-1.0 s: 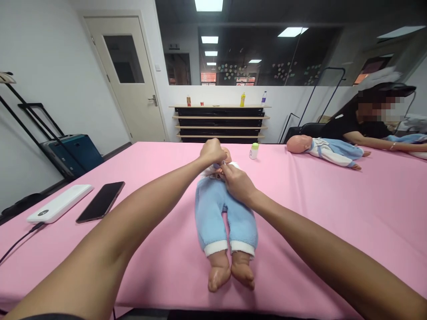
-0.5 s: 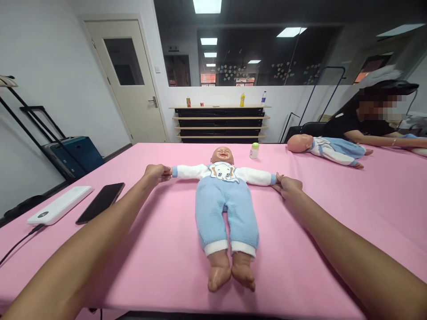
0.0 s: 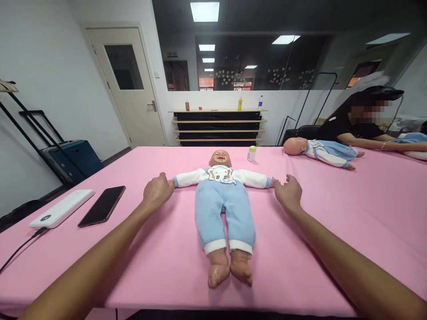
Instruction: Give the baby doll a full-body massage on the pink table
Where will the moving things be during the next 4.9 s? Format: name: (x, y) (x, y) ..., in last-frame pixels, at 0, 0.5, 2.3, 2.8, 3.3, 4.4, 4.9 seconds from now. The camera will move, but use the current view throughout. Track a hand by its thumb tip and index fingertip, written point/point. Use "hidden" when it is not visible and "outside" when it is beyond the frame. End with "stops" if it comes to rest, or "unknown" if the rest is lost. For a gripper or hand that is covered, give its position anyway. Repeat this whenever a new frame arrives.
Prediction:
left hand: (174, 182)/(168, 181) (225, 281)/(229, 255) (178, 242)/(167, 229) (231, 193)/(236, 186) (204, 212)/(203, 203) (229, 193)/(233, 195) (173, 237)/(175, 227)

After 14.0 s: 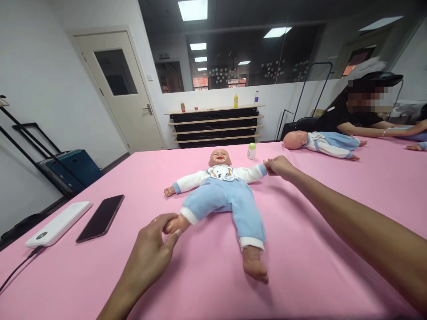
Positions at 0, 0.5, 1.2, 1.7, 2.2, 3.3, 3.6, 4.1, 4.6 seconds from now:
left hand: (179, 228)/(183, 217) (180, 220)/(184, 209) (192, 224)/(199, 216) (178, 227)/(183, 216) (230, 193)/(235, 193) (221, 196)/(227, 195) (214, 197)/(220, 194) (177, 245)/(181, 234) (237, 191)/(240, 191)
right hand: (263, 163)/(267, 165) (260, 154)/(265, 157) (253, 155)/(258, 160) unknown

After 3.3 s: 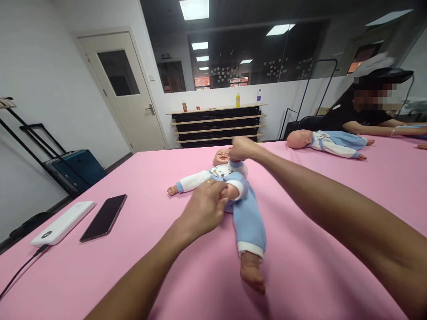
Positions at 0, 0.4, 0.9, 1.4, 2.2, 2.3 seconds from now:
left hand: (224, 197)/(229, 196) (216, 198)/(222, 194) (179, 246)/(183, 235) (240, 192)/(243, 191) (189, 257)/(188, 245) (190, 257)/(189, 246)
right hand: (232, 155)/(237, 153) (234, 155)/(238, 155) (279, 171)/(280, 174) (221, 164)/(224, 162) (273, 165)/(275, 166) (273, 167)/(275, 168)

